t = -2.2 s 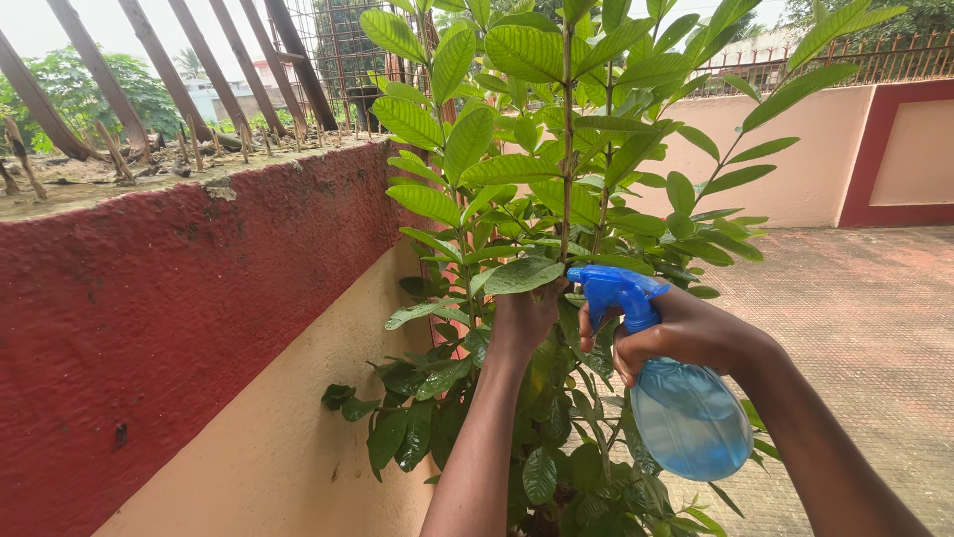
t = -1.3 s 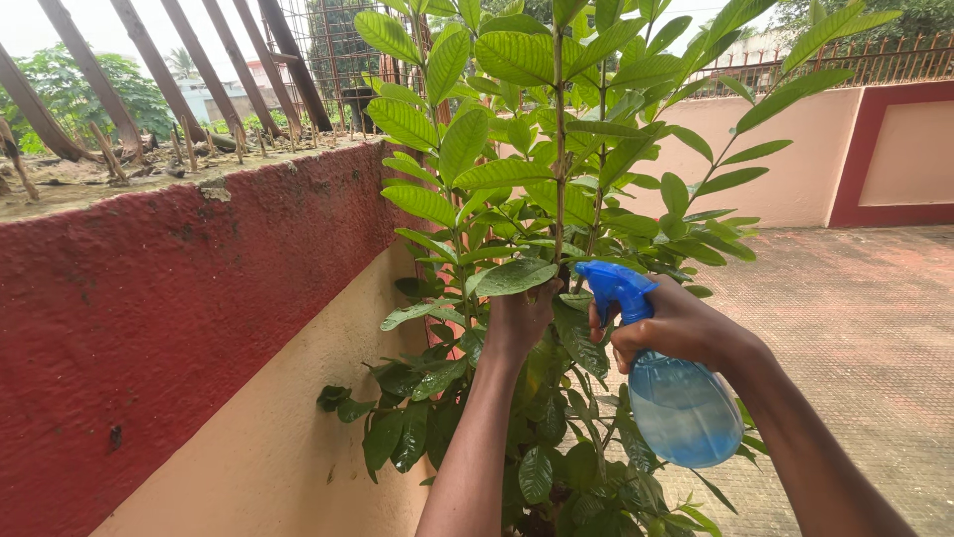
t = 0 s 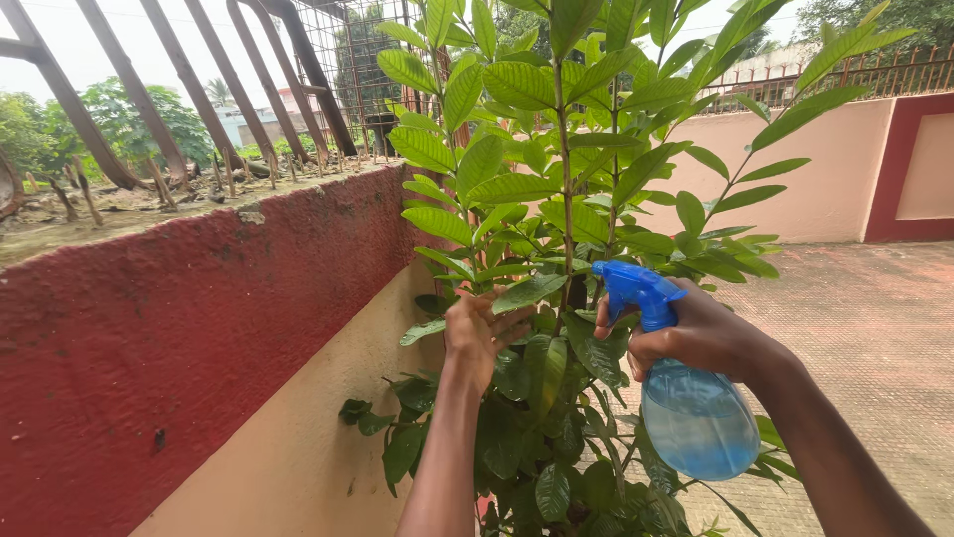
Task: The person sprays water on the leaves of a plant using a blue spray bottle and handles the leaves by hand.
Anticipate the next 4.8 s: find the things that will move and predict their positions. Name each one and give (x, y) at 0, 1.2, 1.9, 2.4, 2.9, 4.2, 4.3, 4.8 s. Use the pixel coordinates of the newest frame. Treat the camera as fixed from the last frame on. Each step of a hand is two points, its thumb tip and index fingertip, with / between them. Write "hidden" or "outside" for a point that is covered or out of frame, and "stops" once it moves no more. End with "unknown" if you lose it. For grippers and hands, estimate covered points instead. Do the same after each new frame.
blue spray bottle: (686, 385) (684, 390) (660, 352) (654, 364) (655, 365) (681, 366) (682, 365) (659, 355)
left hand: (485, 297)/(504, 287) (484, 292)/(474, 290) (453, 251)/(443, 235) (487, 277)/(451, 247) (495, 293)/(459, 249) (478, 213)/(498, 231) (488, 227)/(501, 245) (488, 250)/(489, 260)
right hand: (635, 352)/(599, 318) (614, 364)/(590, 337) (591, 326)/(571, 305) (587, 344)/(565, 324) (585, 347)/(567, 331) (613, 333)/(594, 313) (617, 335)/(597, 317) (600, 322)/(583, 304)

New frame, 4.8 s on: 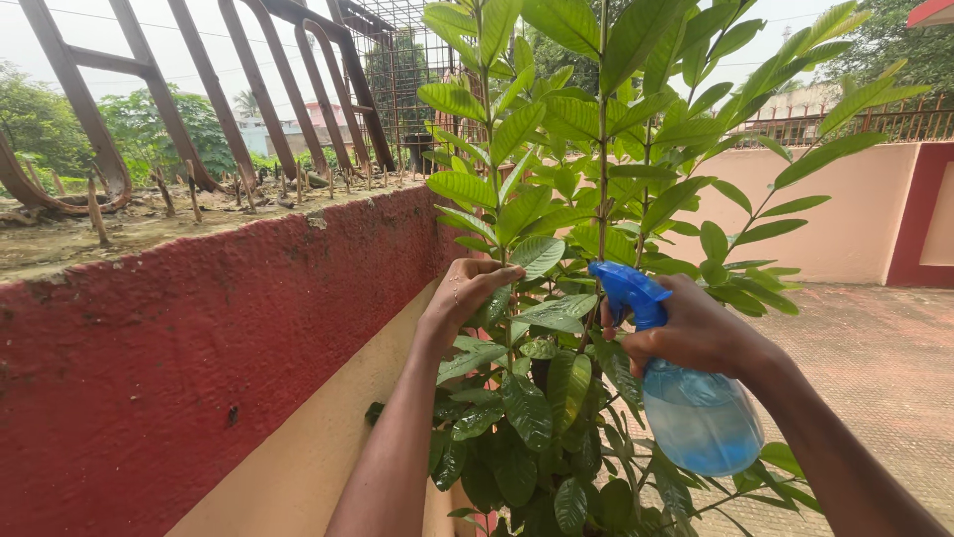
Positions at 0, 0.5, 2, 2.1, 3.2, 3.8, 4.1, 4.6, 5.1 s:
blue spray bottle: (686, 383) (692, 377) (686, 395) (695, 397) (672, 404) (662, 396) (678, 399) (688, 393) (664, 389)
left hand: (519, 273)/(517, 282) (517, 273)/(510, 277) (525, 264)/(509, 267) (524, 265)/(509, 267) (487, 239)/(506, 256) (482, 247)/(497, 253) (472, 212)/(420, 190) (458, 165)/(478, 188) (503, 237)/(483, 203)
right hand: (628, 348)/(611, 329) (633, 338)/(620, 319) (619, 359)/(595, 332) (624, 357)/(608, 335) (608, 366)/(592, 342) (603, 363)/(579, 333) (628, 368)/(596, 335) (633, 362)/(606, 329) (598, 356)/(585, 334)

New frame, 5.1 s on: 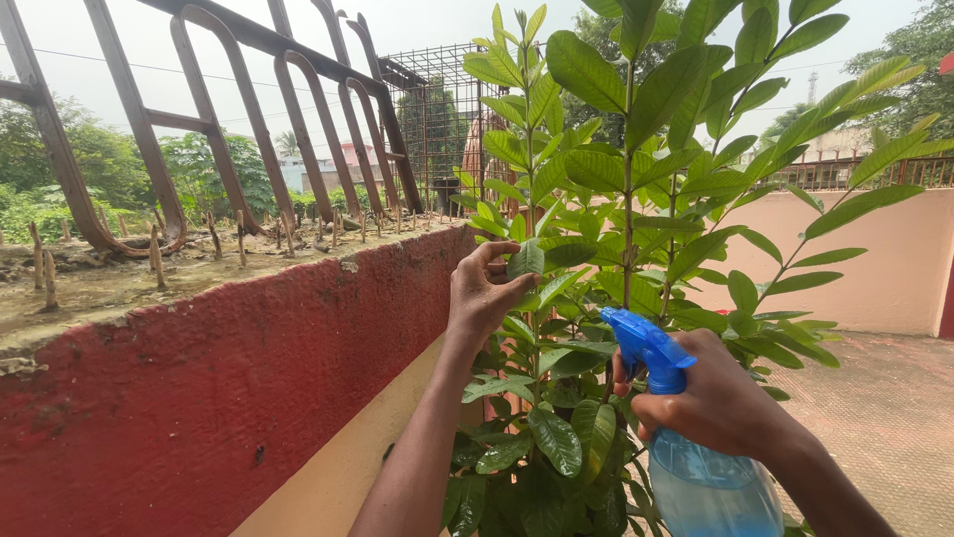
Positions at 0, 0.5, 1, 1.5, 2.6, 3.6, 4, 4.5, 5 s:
blue spray bottle: (698, 445) (692, 441) (700, 427) (726, 431) (746, 452) (793, 434) (796, 441) (808, 439) (808, 427)
left hand: (535, 279)/(516, 246) (538, 286)/(518, 250) (545, 284)/(524, 237) (573, 282)/(585, 272) (590, 327)/(612, 311) (645, 298)/(645, 257) (642, 323)/(658, 274) (640, 319)/(650, 275) (631, 237)/(630, 273)
right hand: (629, 405)/(616, 382) (629, 397)/(617, 373) (639, 385)/(627, 363) (670, 393)/(667, 374) (691, 416)/(673, 391) (736, 388)/(728, 361) (742, 397)/(727, 370) (757, 389)/(747, 373) (761, 385)/(742, 357)

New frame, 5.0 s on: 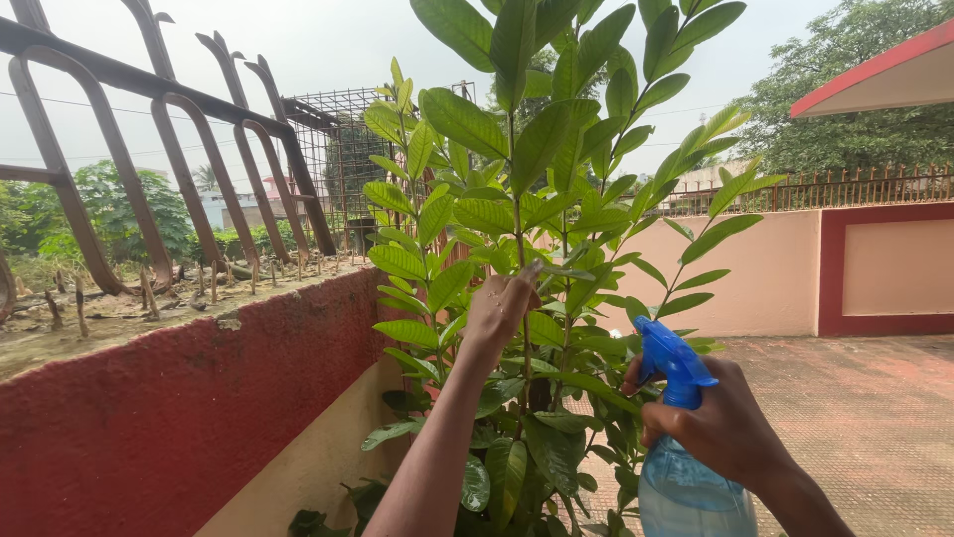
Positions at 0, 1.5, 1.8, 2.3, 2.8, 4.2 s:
blue spray bottle: (689, 447) (657, 435) (658, 438) (643, 419) (682, 421) (686, 387)
left hand: (529, 273)/(533, 307) (516, 266)/(490, 223) (521, 272)/(495, 228) (531, 275)/(502, 229) (516, 219)/(492, 236) (523, 223)/(488, 159)
right hand: (647, 411)/(630, 384) (618, 423)/(599, 394) (619, 429)/(594, 399) (593, 389)/(582, 375) (641, 396)/(621, 369) (659, 395)/(636, 355)

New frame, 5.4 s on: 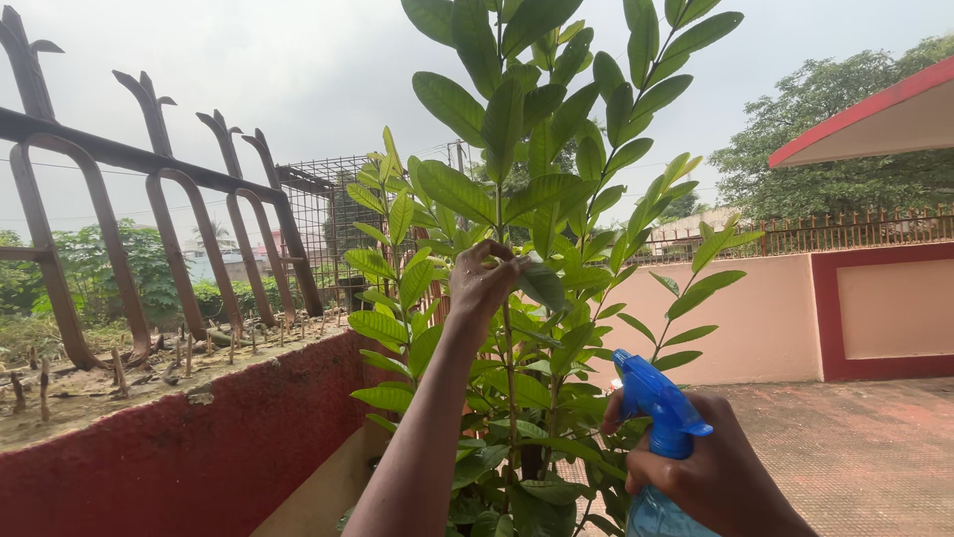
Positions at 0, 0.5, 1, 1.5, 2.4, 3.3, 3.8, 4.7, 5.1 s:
blue spray bottle: (669, 465) (658, 464) (640, 456) (650, 528) outside outside outside outside outside
left hand: (518, 262)/(515, 257) (516, 297)/(510, 260) (515, 304)/(505, 261) (477, 361)/(430, 332) outside outside outside outside outside
right hand: (637, 461)/(611, 427) (616, 438)/(599, 408) (602, 423)/(588, 400) outside/(610, 521) outside outside outside outside outside

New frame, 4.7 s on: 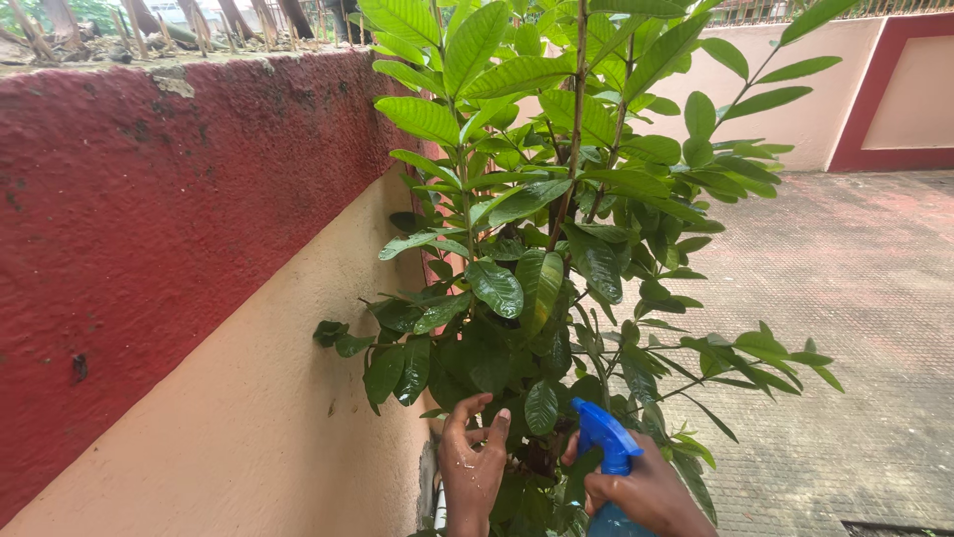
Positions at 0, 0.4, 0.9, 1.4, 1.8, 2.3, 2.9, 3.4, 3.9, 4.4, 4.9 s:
blue spray bottle: (614, 477) (600, 462) (588, 446) (575, 423) (552, 418) (548, 431) (582, 432) (586, 437) (606, 436) (662, 458) (755, 493)
left hand: (503, 413)/(487, 399) (519, 411)/(517, 404) (618, 472)/(584, 427) (590, 432)/(550, 386) (577, 426)/(532, 390) (470, 400)/(484, 398) (529, 418)/(564, 419) (536, 421)/(566, 439) (522, 405)/(534, 424) (587, 371)/(591, 384) (652, 365)/(650, 371)
right hand: (594, 489)/(572, 457) (575, 476)/(562, 444) (572, 459)/(559, 413) (562, 470)/(547, 406) (540, 456)/(529, 407) (530, 454)/(517, 408) (549, 418)/(561, 378) (554, 433)/(574, 353) (580, 437)/(579, 388) (634, 439)/(624, 400) (720, 461)/(696, 414)

